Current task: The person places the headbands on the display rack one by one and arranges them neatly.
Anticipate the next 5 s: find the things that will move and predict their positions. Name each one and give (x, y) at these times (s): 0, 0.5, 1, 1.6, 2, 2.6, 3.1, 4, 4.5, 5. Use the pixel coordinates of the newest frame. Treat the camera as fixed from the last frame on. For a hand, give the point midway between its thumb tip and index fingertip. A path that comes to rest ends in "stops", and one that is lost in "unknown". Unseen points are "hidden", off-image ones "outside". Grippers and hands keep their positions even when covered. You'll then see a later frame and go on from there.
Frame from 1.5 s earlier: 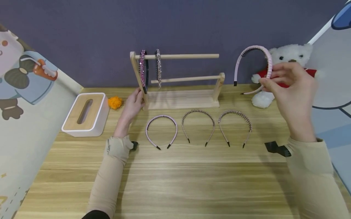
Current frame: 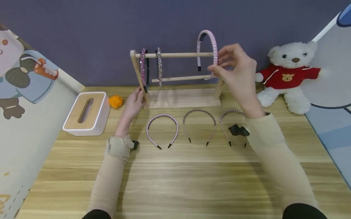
pink ribbed headband: (208, 54) (182, 59) (173, 65) (173, 69) stops
thin beaded toothed headband: (234, 124) (234, 124) (234, 124) (234, 124) (234, 124) (234, 124) (234, 124) (238, 126) (240, 124) (243, 113)
right hand: (216, 59) (187, 65) (175, 70) (176, 70) (184, 74) (221, 96) (243, 108) (250, 117) (254, 114) (262, 105)

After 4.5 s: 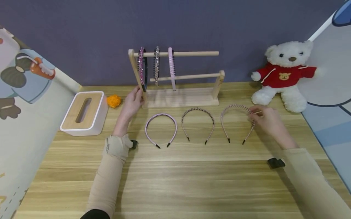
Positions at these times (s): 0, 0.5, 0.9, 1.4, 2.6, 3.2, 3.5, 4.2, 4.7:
thin beaded toothed headband: (238, 122) (241, 112) (243, 105) (246, 93) (244, 70) (235, 56) (230, 54) (209, 53) (191, 60)
right hand: (252, 112) (260, 104) (262, 99) (263, 92) (257, 72) (247, 59) (240, 56) (215, 54) (195, 60)

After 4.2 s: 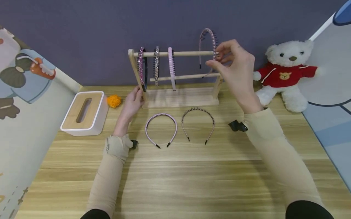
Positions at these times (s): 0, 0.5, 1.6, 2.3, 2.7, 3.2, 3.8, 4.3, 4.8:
thin beaded toothed headband: (208, 52) (191, 59) (186, 67) stops
thin mauve toothed headband: (198, 124) (198, 124) (198, 124) (198, 124) (198, 124) (198, 124) (200, 124) (202, 122) (206, 118)
right hand: (215, 54) (195, 60) (187, 68) (202, 84) (206, 101) (210, 115) (213, 115) (215, 113) (220, 108)

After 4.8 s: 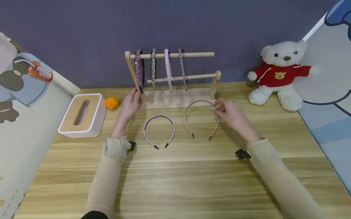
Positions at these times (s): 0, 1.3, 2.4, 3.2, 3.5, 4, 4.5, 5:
thin mauve toothed headband: (202, 118) (221, 93) (230, 68) (214, 56) (205, 60) (196, 65) (194, 67) (195, 69)
right hand: (217, 108) (237, 86) (241, 63) (222, 52) (210, 55) (199, 61) (199, 63) (200, 65)

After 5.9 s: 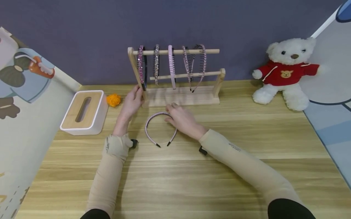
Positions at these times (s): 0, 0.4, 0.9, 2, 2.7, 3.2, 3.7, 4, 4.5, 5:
pink headband with black teeth: (161, 128) (161, 128) (163, 129) (171, 126) (194, 114) (217, 107) (229, 97) (235, 82) (232, 61) (225, 54)
right hand: (167, 116) (171, 117) (173, 117) (181, 112) (208, 103) (230, 99) (242, 92) (247, 77) (242, 54) (233, 47)

